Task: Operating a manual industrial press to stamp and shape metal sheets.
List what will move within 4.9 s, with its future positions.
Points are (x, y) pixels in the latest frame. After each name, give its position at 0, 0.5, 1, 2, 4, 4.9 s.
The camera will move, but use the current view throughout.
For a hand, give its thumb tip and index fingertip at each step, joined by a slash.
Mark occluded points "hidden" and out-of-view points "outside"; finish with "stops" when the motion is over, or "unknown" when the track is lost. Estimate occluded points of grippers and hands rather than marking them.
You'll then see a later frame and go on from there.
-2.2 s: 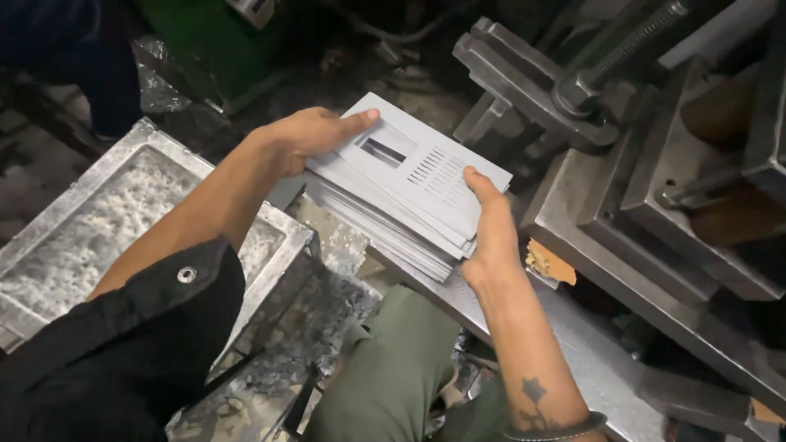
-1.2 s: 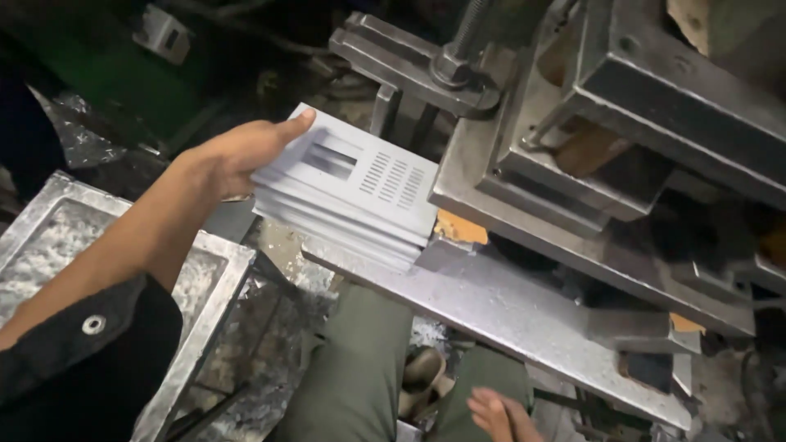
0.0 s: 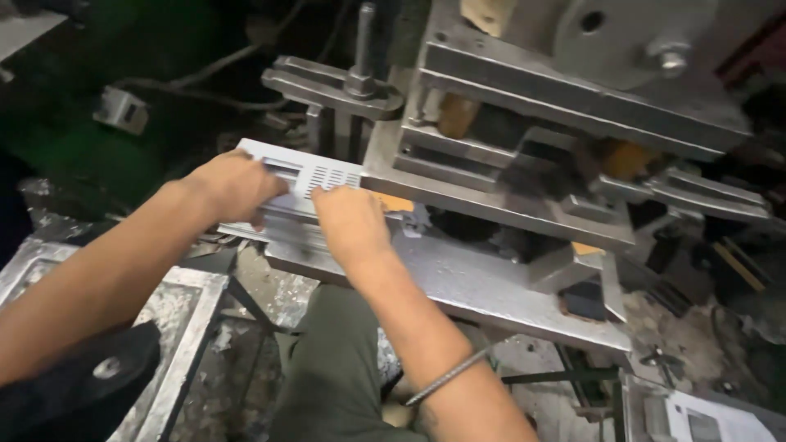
stack of slotted metal sheets: (295, 196) (325, 224) stops
slotted metal sheet: hidden (279, 179) (226, 193) (538, 180) (454, 312) (473, 304)
slotted metal sheet: hidden hidden hidden (301, 199) (224, 231) (526, 203)
left hand: (258, 232)/(278, 201) (215, 185)/(205, 188) (148, 234)/(160, 232) (366, 287)/(378, 290) (127, 235)/(136, 239) (451, 217)/(459, 221)
right hand: (332, 212)/(326, 202) (369, 359)/(378, 336) (428, 344)/(417, 336) (519, 198)/(516, 188) (476, 340)/(470, 343) (523, 224)/(507, 224)

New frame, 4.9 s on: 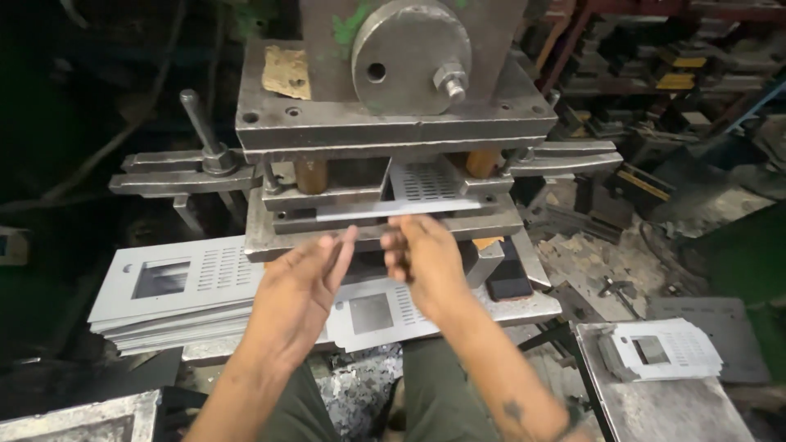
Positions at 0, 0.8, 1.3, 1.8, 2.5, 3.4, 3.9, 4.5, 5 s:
slotted metal sheet: (405, 196) (403, 176) (407, 177) (408, 183) (389, 302) (398, 299) stops
slotted metal sheet: (182, 277) (182, 277) (175, 283) (137, 298) (131, 319) (407, 185) (410, 191) (404, 195) (377, 257)
slotted metal sheet: hidden hidden hidden hidden hidden (188, 280) (188, 280) (149, 295) (144, 312)
left hand: (324, 243)/(338, 242) (172, 314)/(189, 303) (90, 314)/(79, 315) (23, 348)/(34, 350) (50, 380)/(75, 374) (283, 312)/(303, 306) (101, 320)/(80, 318) (48, 340)/(59, 343) (55, 352)/(70, 357)
right hand: (407, 219)/(392, 224) (397, 201)/(389, 193) (397, 200)/(390, 196) (403, 203)/(392, 195) (420, 336)/(412, 343) (401, 201)/(387, 204) (404, 213)/(396, 204) (400, 213)/(393, 200) (410, 285)/(406, 289)

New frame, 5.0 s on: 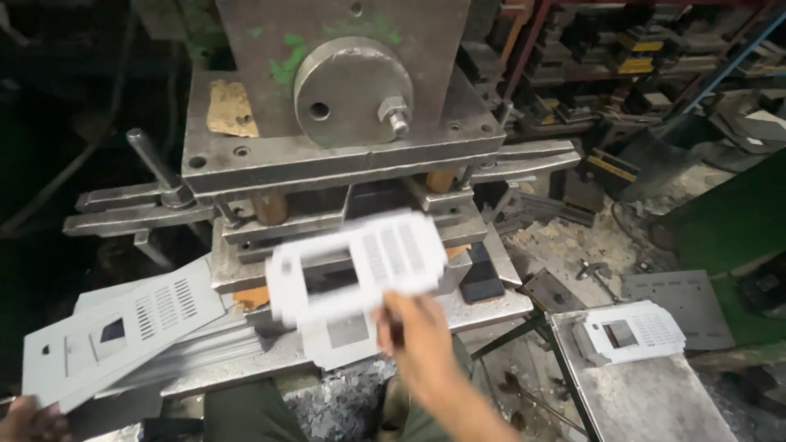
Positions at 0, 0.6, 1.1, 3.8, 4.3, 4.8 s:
slotted metal sheet: (356, 266) (363, 315) (370, 313) hidden hidden hidden
slotted metal sheet: (125, 331) (125, 323) hidden (366, 294) (374, 319) (374, 319)
slotted metal sheet: hidden hidden hidden hidden (297, 281) (363, 253)
right hand: (390, 293)/(387, 297) (385, 337)/(381, 356) (368, 348)/(360, 364) (401, 313)/(394, 322) (380, 330)/(373, 340) (388, 294)/(376, 310)

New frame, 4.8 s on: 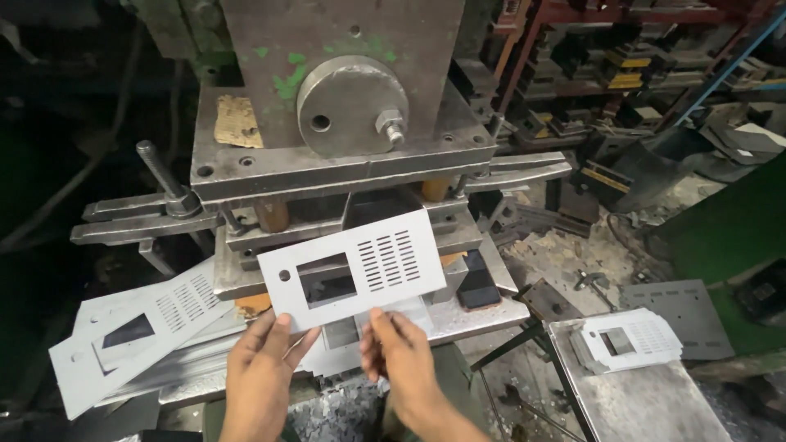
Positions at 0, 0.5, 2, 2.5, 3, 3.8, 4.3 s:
slotted metal sheet: (352, 269) (358, 260) (369, 206) (372, 211) (363, 320) (351, 337) (351, 337)
slotted metal sheet: (145, 334) (145, 334) (148, 327) (146, 329) (119, 341) (194, 364) (342, 290)
left hand: (280, 312)/(295, 306) (267, 289)/(282, 284) (212, 333)/(175, 259) (213, 352)/(193, 281) (120, 369)/(152, 324) (200, 402)/(222, 347) (276, 391)/(254, 309)
right hand: (379, 308)/(368, 325) (373, 301)/(359, 309) (364, 222)/(354, 219) (369, 215)/(364, 213) (390, 348)/(383, 357) (310, 397)/(293, 385) (433, 278)/(417, 277)

